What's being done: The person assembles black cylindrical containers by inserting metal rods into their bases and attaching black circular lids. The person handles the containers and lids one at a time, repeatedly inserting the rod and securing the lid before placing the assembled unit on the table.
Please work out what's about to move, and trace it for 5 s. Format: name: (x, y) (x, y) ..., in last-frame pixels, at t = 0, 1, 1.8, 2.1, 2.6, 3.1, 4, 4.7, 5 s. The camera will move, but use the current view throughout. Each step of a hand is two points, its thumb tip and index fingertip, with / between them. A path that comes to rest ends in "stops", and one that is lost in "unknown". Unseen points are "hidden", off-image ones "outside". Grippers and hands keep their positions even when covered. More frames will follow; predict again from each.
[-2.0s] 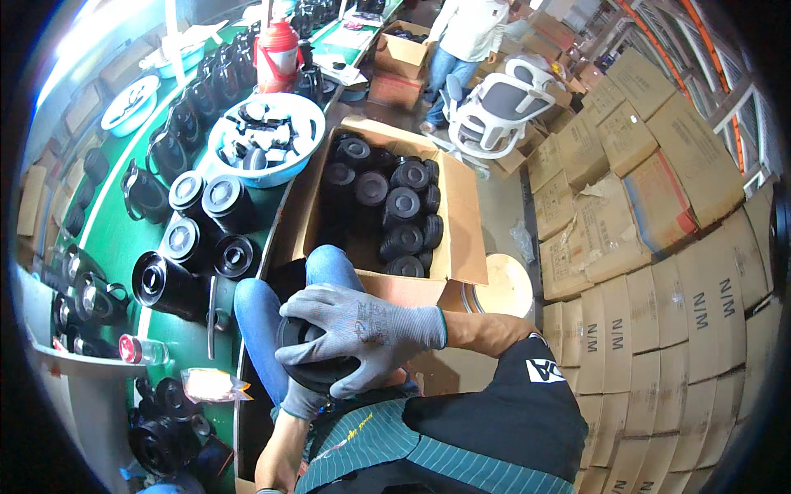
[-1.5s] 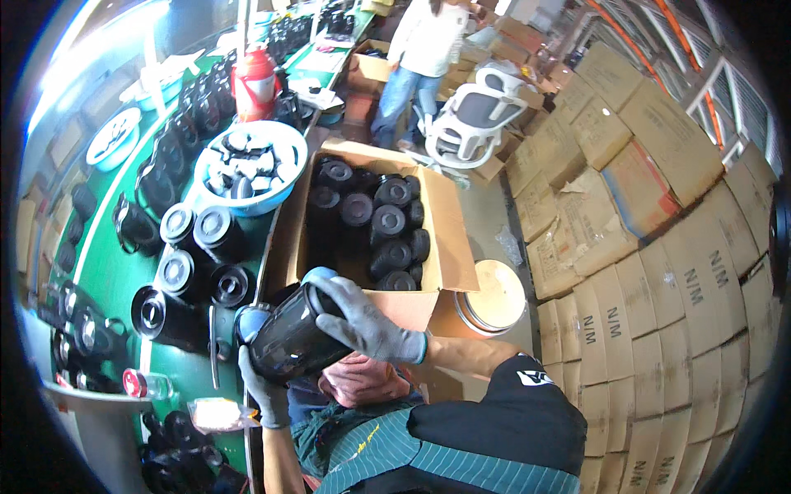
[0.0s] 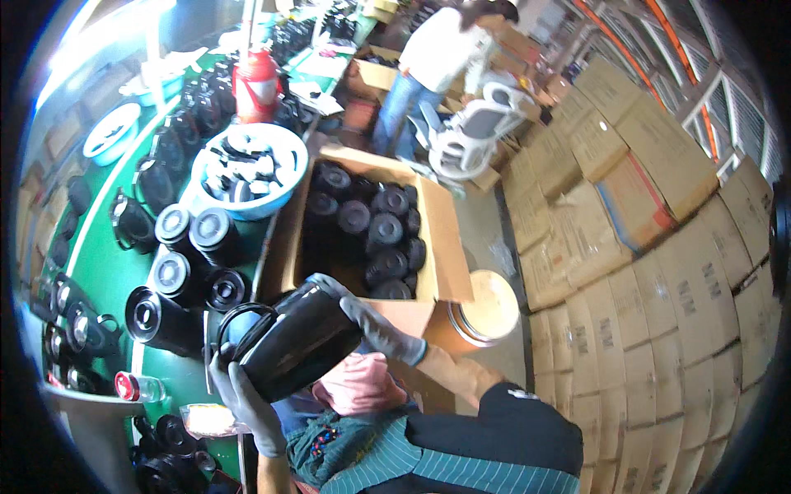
glossy black thermos jug body: (297, 340) (255, 362) (253, 360) (266, 358) (280, 365) (300, 352) (311, 347) (295, 368) (289, 368)
black round base cap: (339, 309) (258, 334) (277, 321) (312, 326) (348, 324) hidden hidden (354, 346) (354, 345)
left hand: (227, 368)/(226, 349) (245, 369)/(232, 351) (233, 362)/(246, 347) (223, 368)/(240, 356) (217, 385)/(219, 363) (275, 392)/(233, 339) (298, 386)/(281, 351) (263, 378)/(262, 357) (235, 387)/(247, 366)
right hand: (337, 305)/(316, 281) (393, 10)/(392, 21) (297, 361)/(260, 295) (321, 367)/(286, 305) (374, 342)/(340, 292) (362, 298)/(333, 300) (374, 293)/(341, 296) (360, 350)/(340, 309) (361, 345)/(343, 305)

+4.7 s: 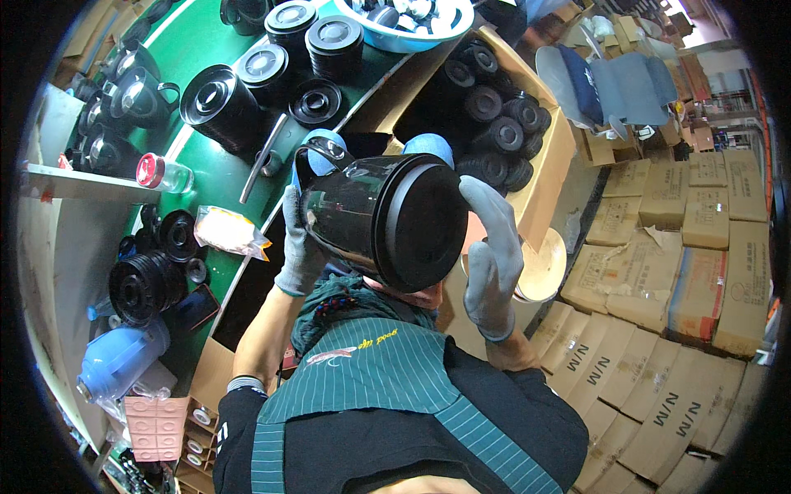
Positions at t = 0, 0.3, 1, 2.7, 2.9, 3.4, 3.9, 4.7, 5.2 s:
glossy black thermos jug body: (356, 216) (363, 217) (370, 212) (356, 276) stops
black round base cap: (426, 226) (443, 229) (457, 210) (370, 230) (371, 225) (366, 233) (352, 245) stops
metal T-handle socket wrench: (265, 158) (265, 158) (265, 158) (373, 183) (371, 185) (364, 198) (352, 216) (345, 214) (353, 209)
left hand: (311, 209)/(322, 186) (276, 207)/(300, 189) (279, 207)/(298, 198) (354, 222)/(343, 184) (384, 230)/(338, 187) (364, 218)/(336, 167) (313, 148)/(339, 170) (369, 155)/(361, 190) (395, 150)/(375, 184)
right hand: (471, 244)/(468, 185) (469, 239)/(470, 183) (459, 239)/(473, 168) (404, 136)/(376, 127) (365, 131)/(335, 128) (374, 140)/(343, 132) (431, 235)/(412, 260) (377, 321)/(404, 296) (364, 321)/(384, 304)

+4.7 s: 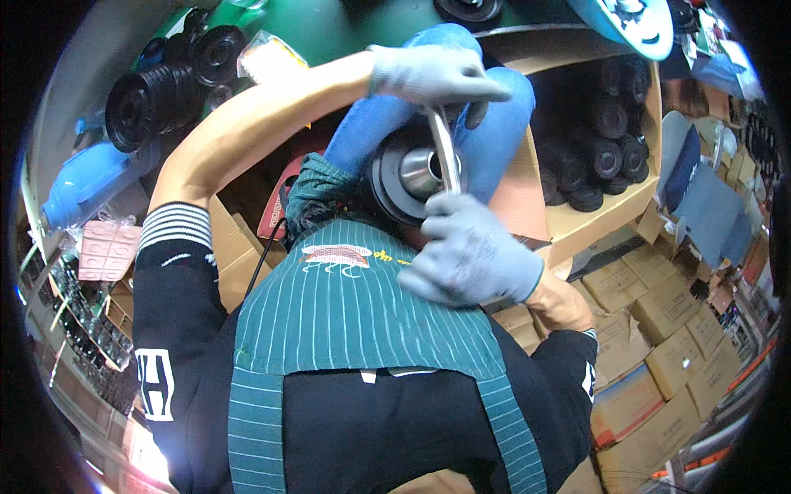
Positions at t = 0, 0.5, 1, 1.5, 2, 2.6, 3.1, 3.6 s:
glossy black thermos jug body: (381, 198) (381, 198) (381, 198) (381, 198) (381, 198) (423, 162) (402, 159) (482, 170)
black round base cap: (414, 175) (417, 170) (443, 167) (443, 167) (442, 162) (448, 59) outside outside
metal T-handle socket wrench: (442, 151) (453, 149) outside (362, 16) stops
left hand: (506, 101)/(465, 122) (535, 117)/(484, 128) (359, 25)/(356, 13) (316, 61)/(328, 6) (403, 187)/(449, 94) (412, 18)/(444, 34) outside (391, 273)/(431, 203)
right hand: (402, 282)/(442, 271) (391, 282)/(420, 271) (567, 196)/(557, 149) (591, 213)/(595, 178) (538, 183)/(499, 131) (467, 214)/(486, 126) (391, 216)/(393, 171) (549, 213)/(541, 156)

